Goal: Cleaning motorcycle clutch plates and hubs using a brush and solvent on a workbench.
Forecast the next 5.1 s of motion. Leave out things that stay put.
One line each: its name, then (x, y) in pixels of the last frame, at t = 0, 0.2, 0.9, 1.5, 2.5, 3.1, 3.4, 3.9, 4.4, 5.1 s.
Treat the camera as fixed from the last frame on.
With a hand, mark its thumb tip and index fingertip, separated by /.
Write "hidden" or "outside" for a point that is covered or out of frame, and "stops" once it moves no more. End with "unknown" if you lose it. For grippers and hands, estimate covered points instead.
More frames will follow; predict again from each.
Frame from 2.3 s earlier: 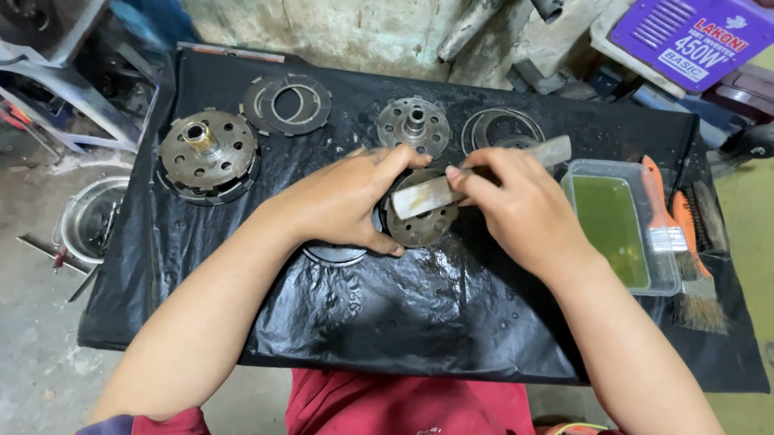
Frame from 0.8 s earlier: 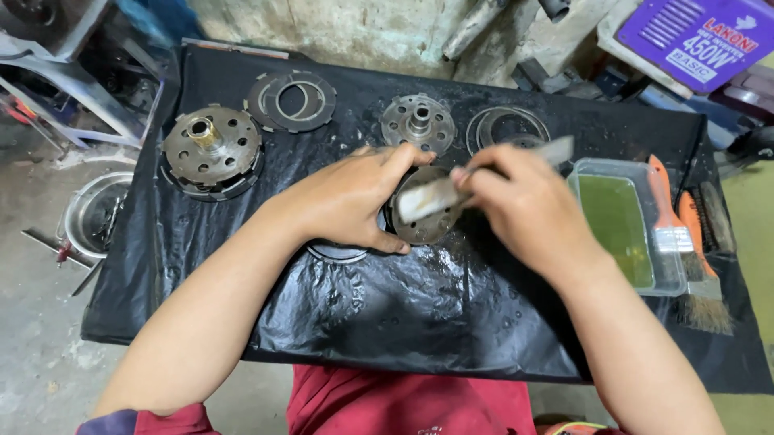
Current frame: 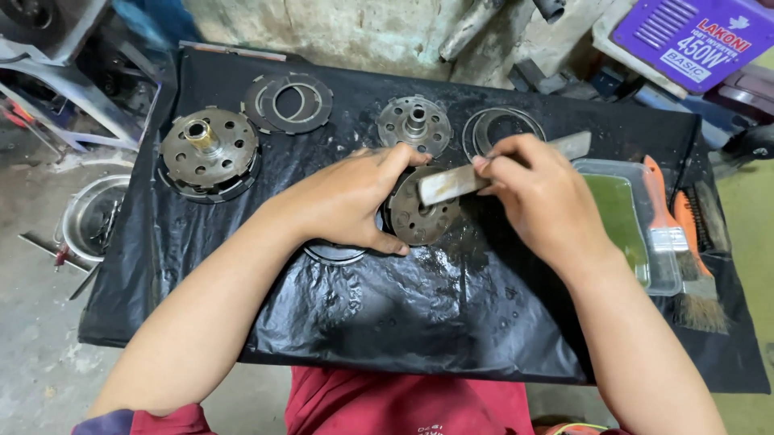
wire brush with long pale wooden handle: (504, 167) (481, 179) (481, 182) (482, 186) (488, 188) (506, 178) (515, 173) (497, 183) (517, 169) (503, 179)
right hand: (487, 182)/(482, 179) (466, 191)/(463, 193) (467, 194)/(468, 194) (470, 199)/(466, 203) (481, 209)/(468, 210) (491, 200)/(489, 201) (502, 199)/(497, 192) (484, 210)/(480, 208) (494, 192)/(500, 192) (488, 204)/(490, 202)

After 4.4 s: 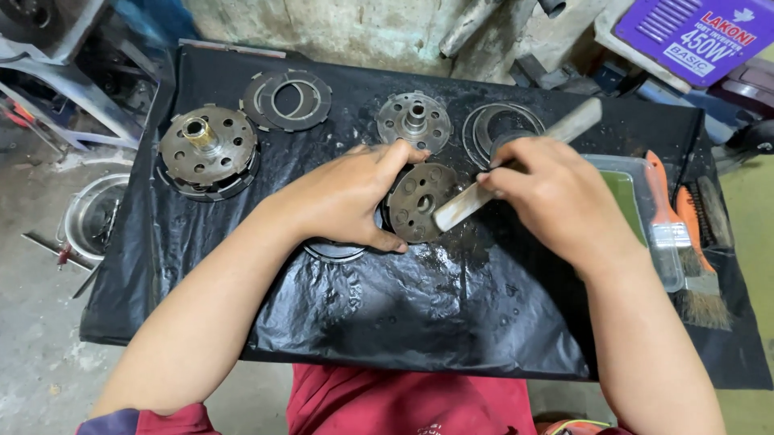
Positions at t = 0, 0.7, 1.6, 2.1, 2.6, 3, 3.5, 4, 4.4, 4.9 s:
wire brush with long pale wooden handle: (518, 166) (504, 176) (483, 191) (509, 172) (474, 191) (490, 175) (503, 166) (473, 180) (480, 173) (483, 173)
left hand: (402, 254)/(420, 163) (402, 256)/(420, 162) (396, 271)/(418, 163) (403, 268)/(421, 165) stops
right hand: (495, 189)/(501, 190) (489, 202)/(491, 199) (466, 216)/(470, 214) (489, 193)/(493, 189) (458, 208)/(458, 205) (474, 192)/(472, 187) (491, 185)/(488, 175) (456, 194)/(451, 196) (458, 198)/(456, 198) (464, 202)/(461, 203)

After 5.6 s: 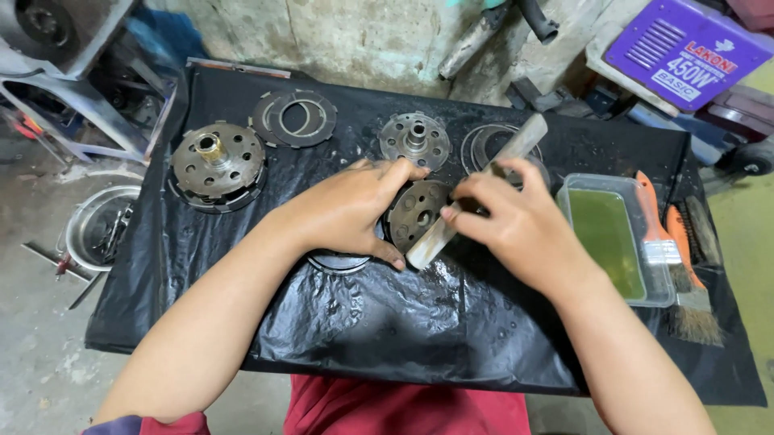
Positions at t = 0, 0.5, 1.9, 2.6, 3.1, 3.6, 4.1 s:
wire brush with long pale wooden handle: (478, 192) (497, 176) (494, 181) (504, 180) (495, 186) stops
right hand: (457, 222)/(457, 220) (472, 206)/(472, 203) (475, 204)/(471, 208) (487, 199)/(480, 207) (480, 209)/(472, 215) (480, 205)/(473, 208) (480, 209)/(471, 207)

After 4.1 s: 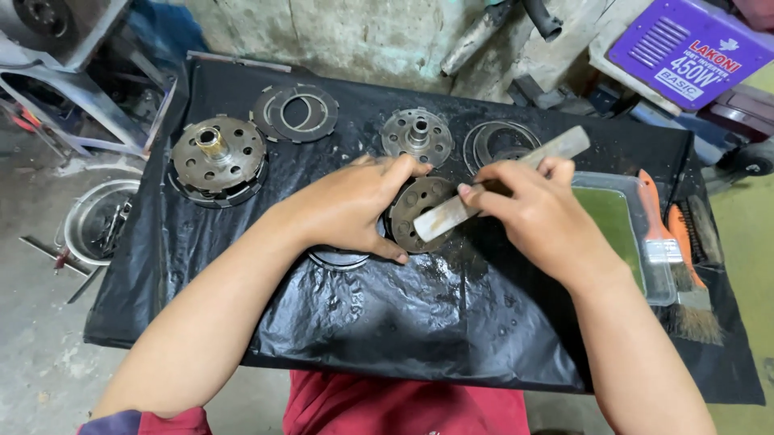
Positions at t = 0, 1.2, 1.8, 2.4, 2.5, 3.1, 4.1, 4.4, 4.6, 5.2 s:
wire brush with long pale wooden handle: (502, 184) (523, 168) (486, 191) (483, 194) (491, 186) (488, 191) (506, 181) (507, 181) (505, 181) (511, 179)
right hand: (481, 205)/(472, 203) (504, 189)/(499, 193) (468, 216)/(464, 219) (471, 210)/(467, 215) (478, 208)/(468, 214) (475, 210)/(469, 216) (488, 202)/(483, 208) (493, 200)/(486, 207) (486, 204)/(477, 213) (489, 201)/(483, 206)

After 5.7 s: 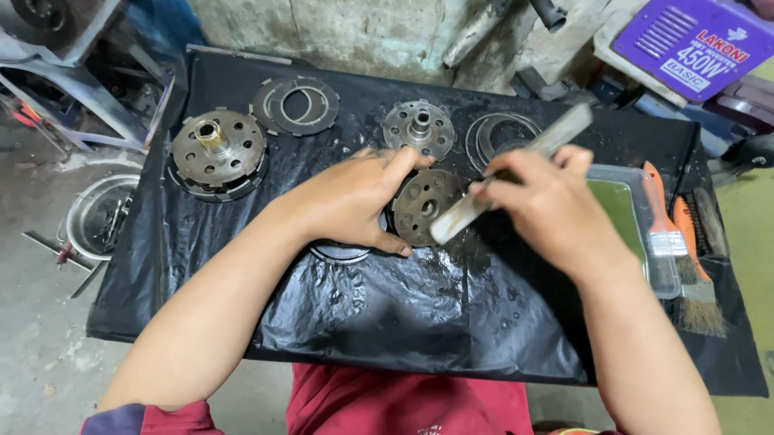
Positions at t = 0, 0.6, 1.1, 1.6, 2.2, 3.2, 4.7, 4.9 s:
wire brush with long pale wooden handle: (512, 174) (492, 185) (509, 174) (518, 173) (522, 169) (517, 163) (487, 176) (501, 169)
right hand: (491, 199)/(485, 203) (473, 205)/(468, 215) (492, 195)/(484, 202) (499, 198)/(495, 199) (501, 193)/(496, 195) (500, 187)/(489, 183) (465, 191)/(458, 191) (484, 186)/(473, 186)

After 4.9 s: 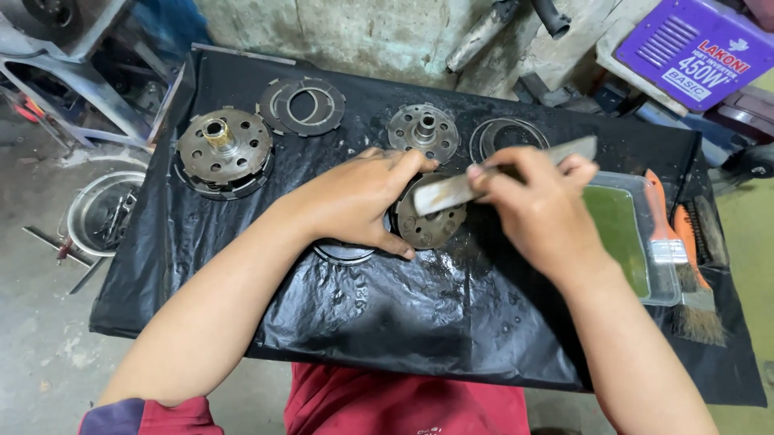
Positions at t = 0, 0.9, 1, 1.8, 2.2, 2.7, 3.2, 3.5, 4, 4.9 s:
wire brush with long pale wooden handle: (505, 174) (517, 170) (506, 177) (508, 179) (518, 174) (500, 184) (485, 193) (490, 194) (530, 174) (498, 185)
right hand: (489, 191)/(478, 190) (497, 188)/(485, 185) (491, 195)/(482, 193) (493, 198)/(482, 193) (501, 194)/(495, 189) (481, 198)/(475, 199) (468, 210)/(464, 215) (472, 213)/(468, 216) (506, 193)/(502, 197) (474, 206)/(475, 210)

